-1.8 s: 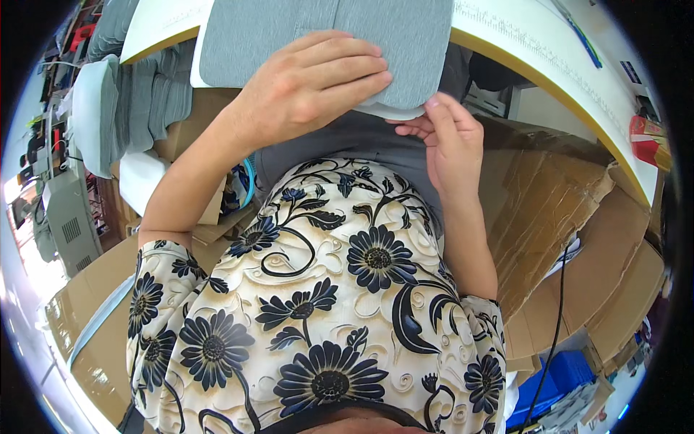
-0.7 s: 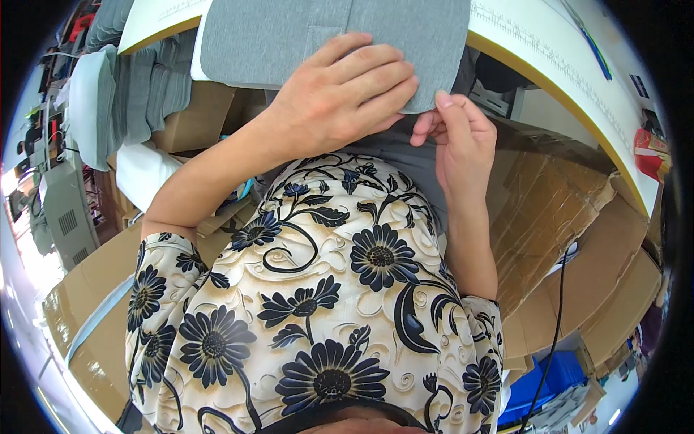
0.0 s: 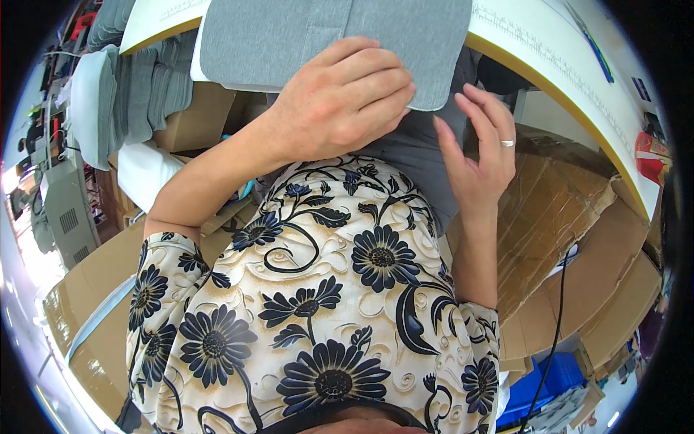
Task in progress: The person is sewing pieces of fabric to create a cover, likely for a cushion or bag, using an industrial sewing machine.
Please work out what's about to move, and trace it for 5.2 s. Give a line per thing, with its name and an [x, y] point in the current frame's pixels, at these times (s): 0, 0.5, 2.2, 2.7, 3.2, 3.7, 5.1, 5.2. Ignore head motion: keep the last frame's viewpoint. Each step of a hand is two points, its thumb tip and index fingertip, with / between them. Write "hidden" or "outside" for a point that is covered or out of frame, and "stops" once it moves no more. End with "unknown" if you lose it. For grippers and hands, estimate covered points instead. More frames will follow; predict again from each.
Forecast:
gray fabric cover: [334, 30] [336, 31] [326, 53] [333, 35] outside outside outside outside
white foam sheet: [197, 65] [197, 66] [178, 126] [179, 115] [328, 115] [367, 47] hidden hidden
right hand: [441, 117]/[457, 98] [432, 114]/[434, 95] [411, 221]/[418, 216] [428, 186]/[433, 182] [439, 137]/[439, 116] [454, 59]/[450, 40] outside outside

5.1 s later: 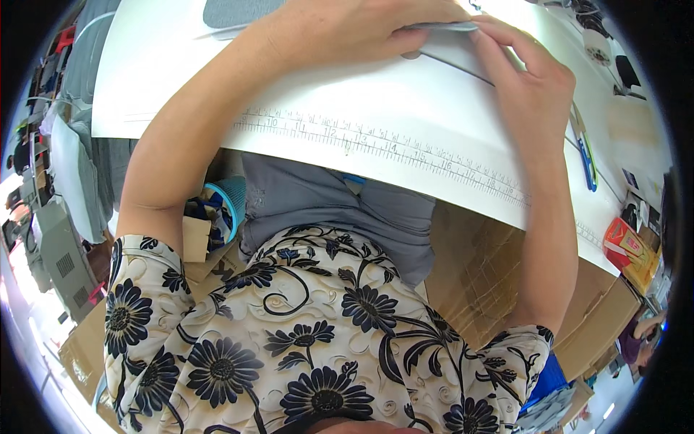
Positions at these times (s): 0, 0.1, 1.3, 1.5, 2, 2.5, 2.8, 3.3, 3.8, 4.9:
gray fabric cover: [255, 9] [252, 9] outside outside outside outside outside outside [253, 17] outside
left hand: [420, 31]/[460, 11] [419, 28]/[458, 10] [411, 31]/[443, 23] [403, 21]/[438, 17] [421, 42]/[439, 12] [405, 34]/[427, 14] [399, 8]/outside [403, 28]/[435, 8] [412, 38]/[438, 15] [420, 35]/[442, 15]
right hand: [479, 36]/[477, 23] [481, 36]/[479, 23] [503, 60]/[486, 44] [487, 60]/[469, 40] [479, 58]/[464, 41] [478, 57]/[463, 42] [462, 57]/[449, 37] [430, 80]/[414, 51] [485, 65]/[460, 35] [474, 61]/[464, 42]

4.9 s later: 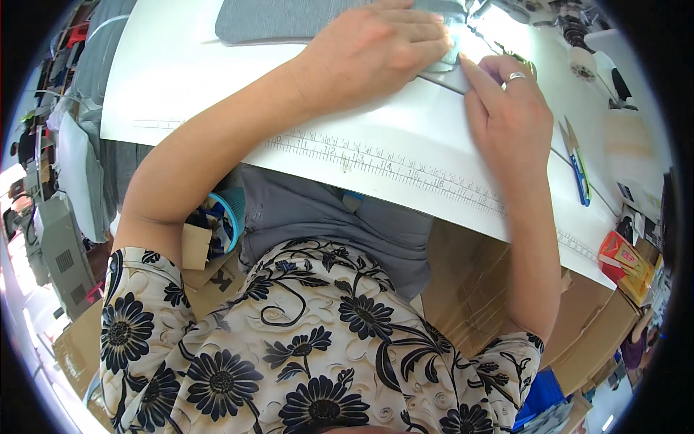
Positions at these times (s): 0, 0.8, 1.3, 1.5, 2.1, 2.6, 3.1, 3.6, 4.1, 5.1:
gray fabric cover: [309, 15] outside outside [298, 3] [275, 14] outside [263, 26] [275, 61] [256, 64] [293, 52]
white foam sheet: hidden hidden hidden hidden hidden hidden [279, 50] hidden hidden [296, 77]
left hand: [422, 58]/[444, 38] [415, 54]/[450, 46] [404, 47]/[436, 32] [404, 46]/[432, 32] [424, 30]/[439, 19] [421, 29]/[426, 19] [417, 16]/[409, 15] [402, 46]/[396, 35] [389, 34]/[414, 21] [411, 50]/[399, 43]
right hand: [473, 83]/[464, 65] [492, 84]/[479, 69] [468, 76]/[453, 57] [466, 74]/[453, 58] [486, 65]/[465, 33] [456, 83]/[447, 57] [398, 107]/[400, 71] [389, 109]/[401, 68] [396, 101]/[404, 64] [404, 95]/[409, 71]

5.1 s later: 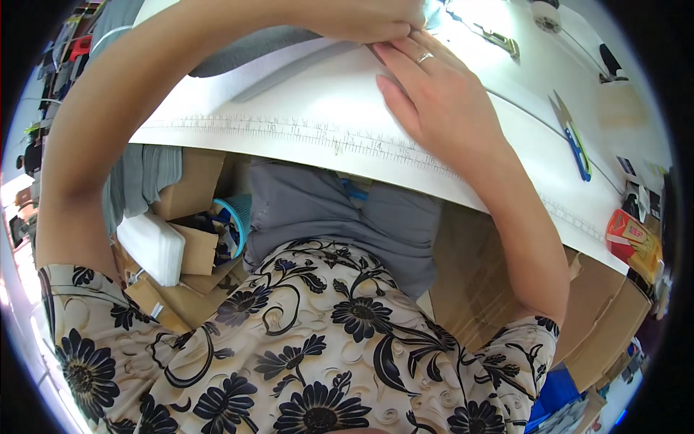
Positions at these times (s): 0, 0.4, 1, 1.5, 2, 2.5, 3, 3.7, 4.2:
gray fabric cover: [266, 46] [296, 52] [311, 66] [300, 49] [334, 70] [317, 28] [338, 46] [309, 16] [330, 3]
white foam sheet: [271, 72] [272, 93] [282, 164] [306, 182] [342, 163] [319, 108] [375, 138] [348, 94] [365, 37]
left hand: [389, 33]/[377, 27] [400, 33]/[382, 24] [447, 47]/[433, 44] [462, 42]/[445, 47] [349, 123]/[381, 77] [276, 54]/[274, 16] [324, 112]/[345, 65] [365, 122]/[380, 103] [343, 38]/[362, 19]
right hand: [386, 80]/[389, 54] [404, 73]/[408, 55] [454, 81]/[450, 66] [469, 77]/[457, 57] [447, 197]/[441, 175] [405, 123]/[379, 130] [403, 163]/[384, 148] [406, 57]/[417, 55] [432, 99]/[422, 92]

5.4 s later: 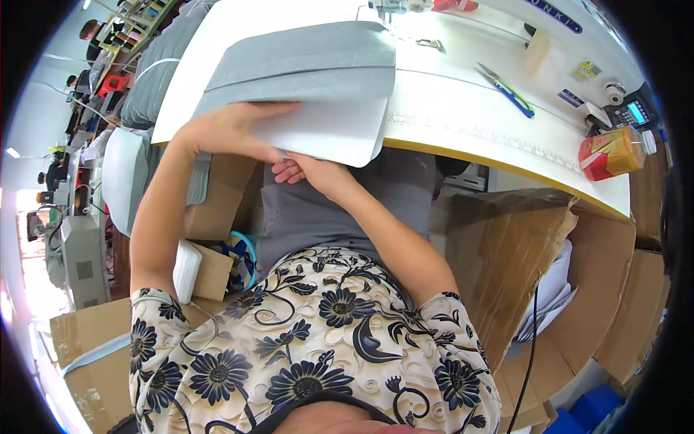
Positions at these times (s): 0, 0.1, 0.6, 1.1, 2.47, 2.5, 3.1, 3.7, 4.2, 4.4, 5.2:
gray fabric cover: [304, 71] [300, 60] [291, 90] [271, 89] [304, 94] [306, 99] [303, 91] [300, 106] [296, 97] [294, 94] [292, 100]
white foam sheet: [325, 128] [322, 121] [308, 151] [311, 151] [321, 146] [321, 150] [357, 142] [346, 157] [369, 155] [370, 150] hidden
left hand: [276, 140]/[295, 99] [307, 117]/[306, 87] [315, 104]/[307, 82] [325, 147]/[325, 120] [259, 143]/[254, 135] [256, 151]/[250, 142] [344, 156]/[340, 133] [312, 189]/[326, 167] [351, 158]/[368, 127] [350, 153]/[366, 124] [339, 148]/[356, 137]
right hand: [285, 145]/[276, 161] [283, 147]/[274, 164] [276, 155]/[269, 174] [283, 148]/[276, 170] [305, 175]/[296, 173] [314, 184]/[305, 174] [382, 152]/[359, 163] [376, 154]/[364, 162] [379, 157]/[361, 152] [373, 158]/[358, 151] [366, 156]/[357, 161]

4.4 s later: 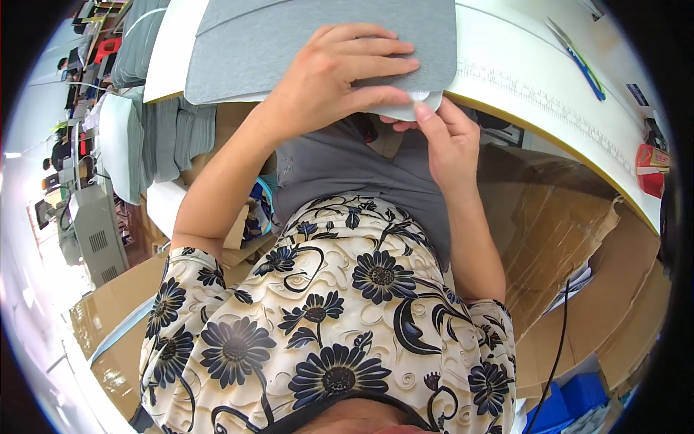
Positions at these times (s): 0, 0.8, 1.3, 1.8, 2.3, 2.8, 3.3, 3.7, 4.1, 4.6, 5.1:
gray fabric cover: [320, 24] [317, 32] [306, 51] [296, 69] [309, 46] [313, 26] [312, 28] [316, 27] [297, 7] [318, 11] [307, 31]
white foam sheet: [419, 95] hidden hidden hidden hidden [407, 107] [413, 98] [398, 89] [380, 79] [357, 104] [347, 131]
left hand: [391, 95]/[413, 64] [378, 89]/[401, 78] [397, 95]/[418, 72] [392, 91]/[405, 78] [386, 104]/[415, 88] [395, 98]/[414, 86] [398, 91]/[416, 80] [399, 89]/[414, 80] [364, 47]/[378, 36] outside outside
right hand: [420, 104]/[400, 93] [410, 100]/[398, 105] [416, 100]/[402, 107] [418, 86]/[400, 99] [443, 95]/[409, 104] [428, 99]/[416, 110] [438, 91]/[422, 100] [439, 94]/[423, 107] [454, 65]/[453, 40] [437, 54]/[431, 36] [463, 19]/[455, 15]

